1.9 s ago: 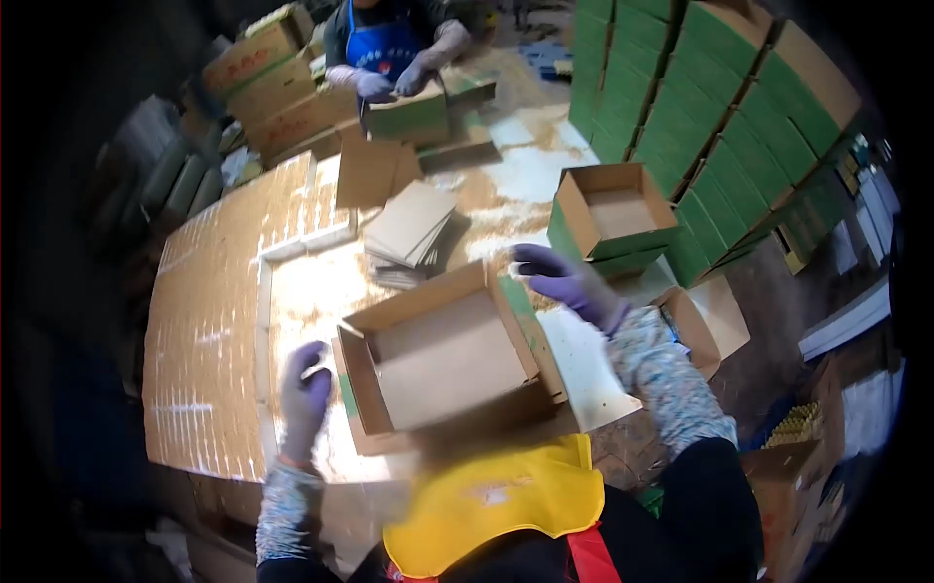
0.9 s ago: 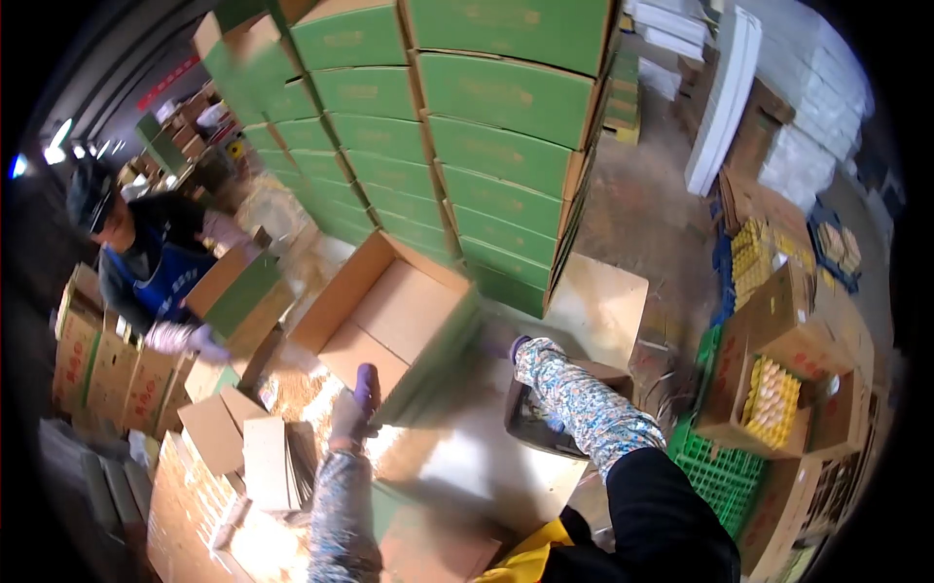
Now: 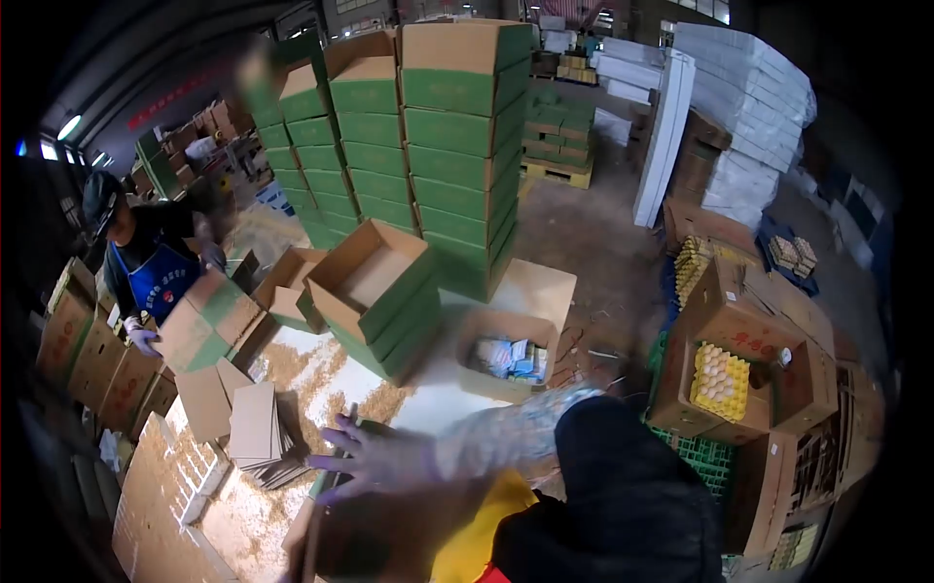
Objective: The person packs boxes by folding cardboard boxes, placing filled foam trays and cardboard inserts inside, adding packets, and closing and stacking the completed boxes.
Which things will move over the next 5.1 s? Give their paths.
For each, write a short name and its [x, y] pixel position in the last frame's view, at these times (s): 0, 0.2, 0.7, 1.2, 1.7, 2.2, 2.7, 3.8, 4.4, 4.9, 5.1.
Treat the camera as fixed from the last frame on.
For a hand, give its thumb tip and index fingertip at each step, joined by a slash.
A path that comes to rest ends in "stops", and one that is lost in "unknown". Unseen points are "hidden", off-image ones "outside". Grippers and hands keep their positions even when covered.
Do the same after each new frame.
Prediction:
green cardboard box: [387, 513] [370, 521] [347, 502] [348, 502] [349, 502] [357, 481] [367, 479] [356, 510] stops
filled white foam tray: hidden hidden hidden hidden hidden outside outside [360, 508] [347, 519] stops
cardboard insert sheet: hidden hidden hidden hidden hidden hidden hidden [240, 415] [258, 409] [218, 435] [208, 458]
small packet: hidden hidden hidden hidden hidden hidden hidden hidden hidden [451, 318] [332, 487]
left hand: outside/[282, 573] [262, 547]/[251, 531] [339, 566]/[324, 546] unknown
right hand: [358, 482]/[328, 488] [344, 457]/[337, 460] [354, 471]/[356, 474] unknown

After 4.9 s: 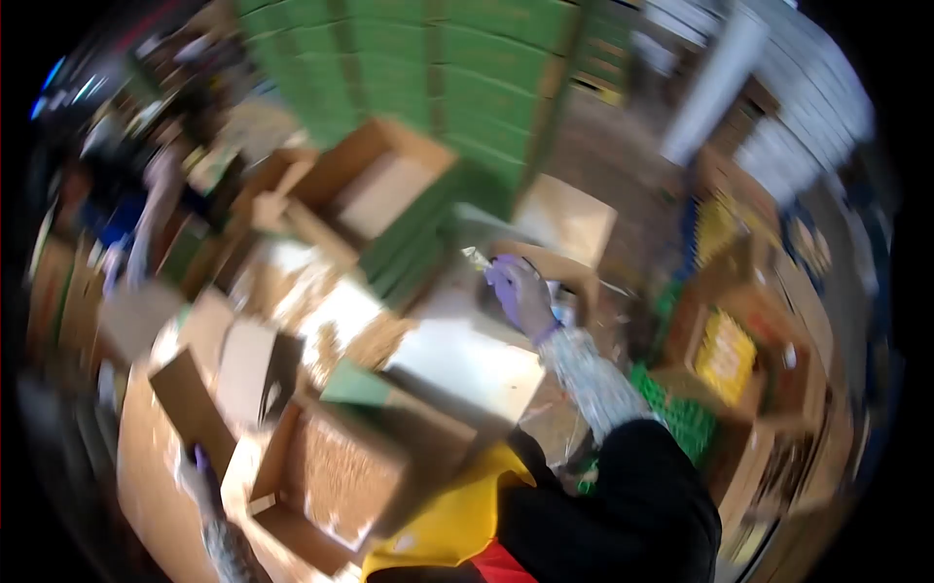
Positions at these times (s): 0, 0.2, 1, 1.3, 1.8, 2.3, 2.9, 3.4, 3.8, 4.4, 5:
green cardboard box: [333, 478] [333, 478] [349, 474] [340, 454] [316, 183] [364, 162] stops
green cardboard box: [401, 405] [401, 405] [401, 405] [401, 405] [401, 405] [401, 405] [389, 482] [340, 485] [329, 494] [350, 468] [356, 462]
cardboard insert sheet: [193, 408] [185, 444] [364, 159] stops
small packet: [477, 261] [327, 490] hidden hidden hidden hidden hidden hidden hidden hidden hidden
left hand: [197, 439]/[196, 428] [206, 478]/[193, 464] [318, 514]/[322, 505] [304, 499]/[309, 487] [274, 236]/[285, 222] [345, 488]/[317, 459] [365, 521]/[343, 484] [367, 551]/[363, 522] [330, 542]/[267, 522] [295, 515]/[296, 511] outside
right hand: [486, 293]/[484, 282] [330, 472]/[307, 459] [322, 455]/[285, 422] [369, 429]/[365, 388] [449, 194]/[441, 155] [429, 436]/[390, 406] [326, 458]/[293, 457] [339, 521]/[326, 529] [307, 489]/[263, 442] [355, 428]/[357, 415] [335, 412]/[342, 397]

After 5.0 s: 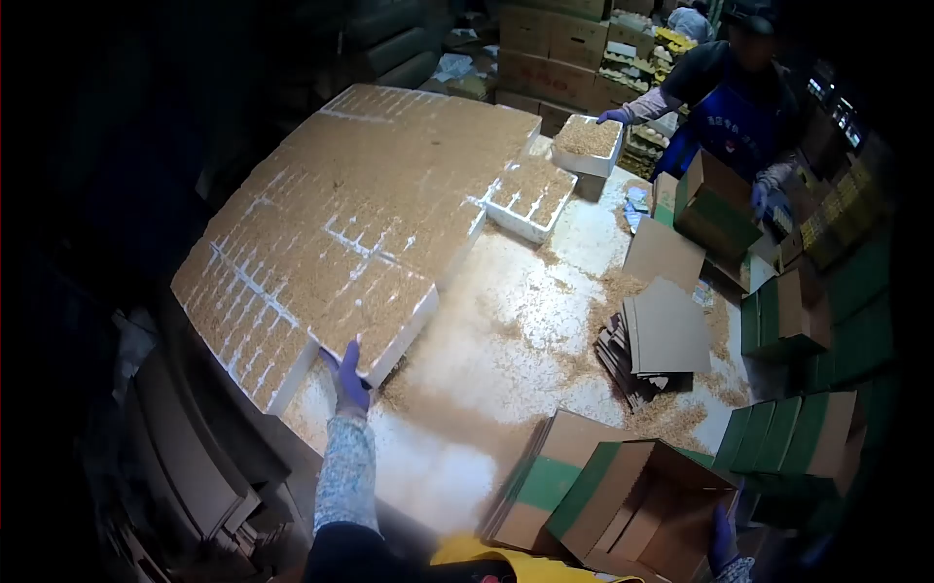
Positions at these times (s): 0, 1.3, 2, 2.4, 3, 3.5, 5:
green cardboard box: [642, 510] [645, 505] [618, 495] [618, 495] [618, 495] [707, 501] [856, 432]
green cardboard box: [547, 474] [547, 474] [547, 474] hidden hidden hidden [651, 542]
filled white foam tray: [375, 318] [660, 525] [660, 525] [660, 525] hidden hidden hidden
cardboard insert sheet: [667, 329] [667, 329] [677, 333] [662, 318] [690, 527] stops
left hand: [354, 346]/[330, 336] [645, 560]/[633, 552] [652, 351]/[656, 338] [641, 340]/[641, 317] [630, 523]/[640, 492] [695, 510]/[690, 490] [660, 542]/[665, 515]
right hand: [718, 503]/[713, 493] [728, 491]/[737, 469] [717, 555]/[716, 555] [758, 563]/[769, 558] [725, 546]/[735, 525] [755, 540]/[761, 521] [741, 545]/[744, 534]

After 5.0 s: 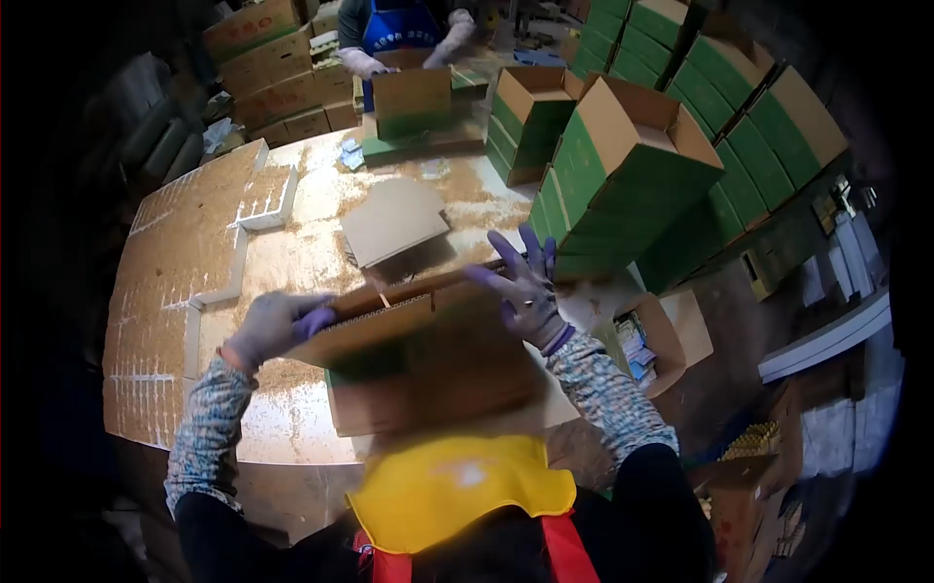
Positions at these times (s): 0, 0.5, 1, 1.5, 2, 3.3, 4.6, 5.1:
green cardboard box: [423, 350] [423, 348] [414, 349] [443, 334] [468, 333] [408, 335] [412, 343] [412, 343]
filled white foam tray: hidden hidden [164, 412] [164, 412] [193, 436] [406, 342] [378, 364] hidden
cardboard insert sheet: [394, 222] [394, 222] [394, 222] [394, 222] [394, 222] [394, 222] [299, 199] [415, 338]
left hand: [329, 317]/[330, 299] [381, 446]/[394, 394] [348, 340]/[358, 324] [254, 327]/[239, 321] [205, 463]/[208, 463] [371, 363]/[346, 336] [273, 238]/[274, 225] [386, 389]/[414, 373]
right hand: [510, 295]/[475, 280] [465, 340]/[452, 309] [484, 382]/[485, 322] [493, 278]/[493, 278] [517, 268]/[519, 267] [461, 258]/[459, 259] [635, 320]/[642, 305] [454, 272]/[449, 241]

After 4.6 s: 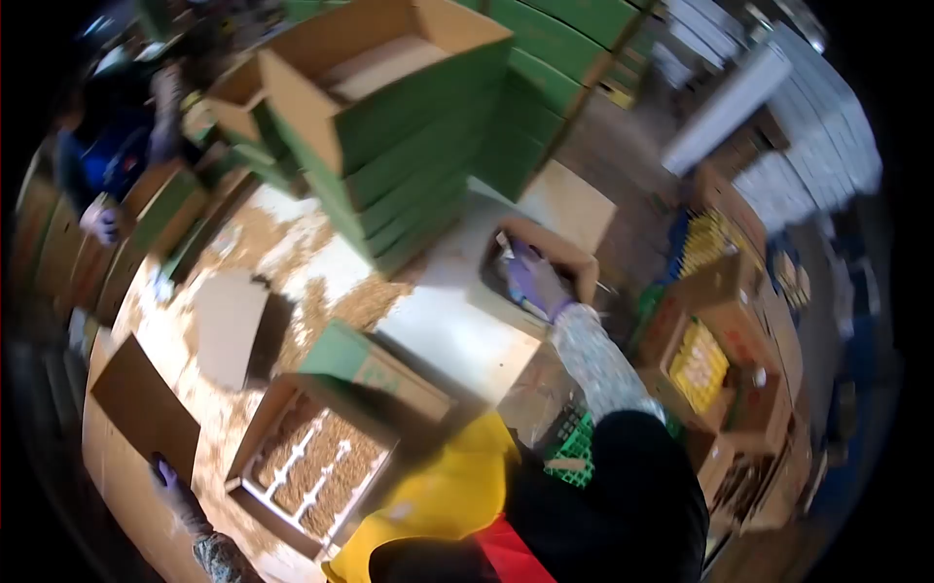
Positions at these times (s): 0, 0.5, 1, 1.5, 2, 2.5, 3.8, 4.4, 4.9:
green cardboard box: [314, 463] [314, 463] [305, 486] [292, 430] [392, 0] [364, 17] stops
green cardboard box: [376, 372] [376, 372] [376, 372] [376, 372] [376, 372] [338, 431] [322, 497] [332, 440] [369, 415]
cardboard insert sheet: [146, 408] [307, 488] [312, 499] [312, 499] hidden hidden hidden hidden hidden
left hand: [163, 457]/[154, 443] [331, 530]/[336, 504] [264, 542]/[250, 527] [237, 477]/[230, 453] outside/[340, 33] [366, 519]/[319, 492] [314, 536]/[264, 517] [253, 495]/[251, 489] [232, 568]/[239, 565]
right hand: [505, 271]/[503, 246] [266, 466]/[236, 442] [306, 405]/[276, 386] [378, 345]/[369, 292] [472, 56]/[471, 36] [419, 419]/[387, 400] [362, 509]/[307, 450] [348, 379]/[327, 338] [370, 385]/[365, 336]

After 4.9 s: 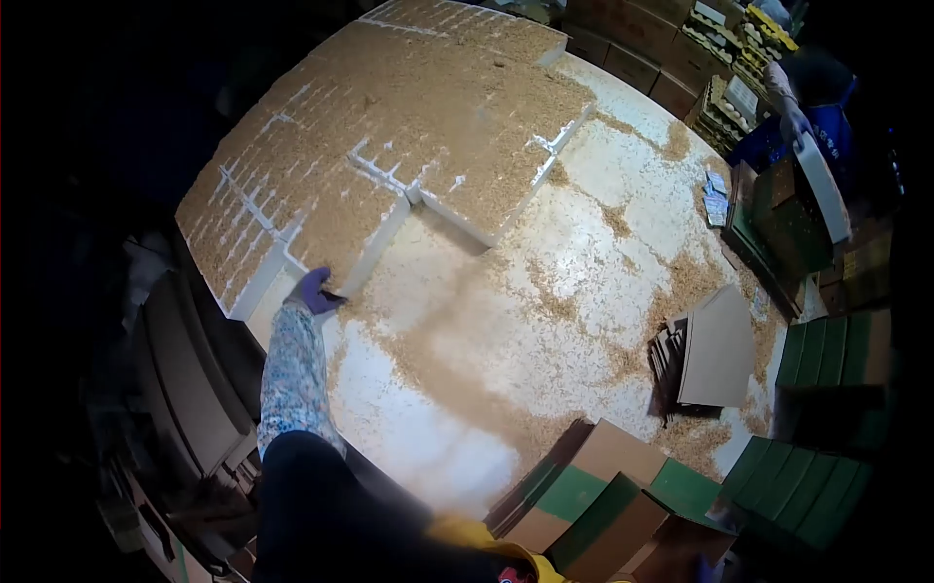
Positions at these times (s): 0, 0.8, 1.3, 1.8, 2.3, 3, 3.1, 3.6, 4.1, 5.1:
green cardboard box: [642, 536] [667, 546] [649, 547] [640, 548] [640, 548] [640, 548] [640, 548] [647, 537] hidden hidden
green cardboard box: [584, 481] [584, 481] [584, 481] [584, 481] [584, 481] [584, 481] [584, 481] [584, 481] [584, 481] [636, 529]
filled white foam tray: [347, 233] outside [662, 563] [660, 576] [660, 576] hidden hidden hidden hidden hidden
cardboard insert sheet: hidden hidden hidden [730, 356] [763, 394] outside [652, 562] [642, 525] hidden hidden
left hand: [324, 267]/[330, 273] outside [615, 582]/[603, 580] [688, 382]/[719, 334] [735, 396]/[737, 378] outside outside [619, 535]/[609, 511] unknown
right hand: [693, 563]/[719, 544] [734, 542]/[746, 516] [731, 552]/[738, 530] [714, 566]/[726, 560] [695, 582]/[701, 575] unknown

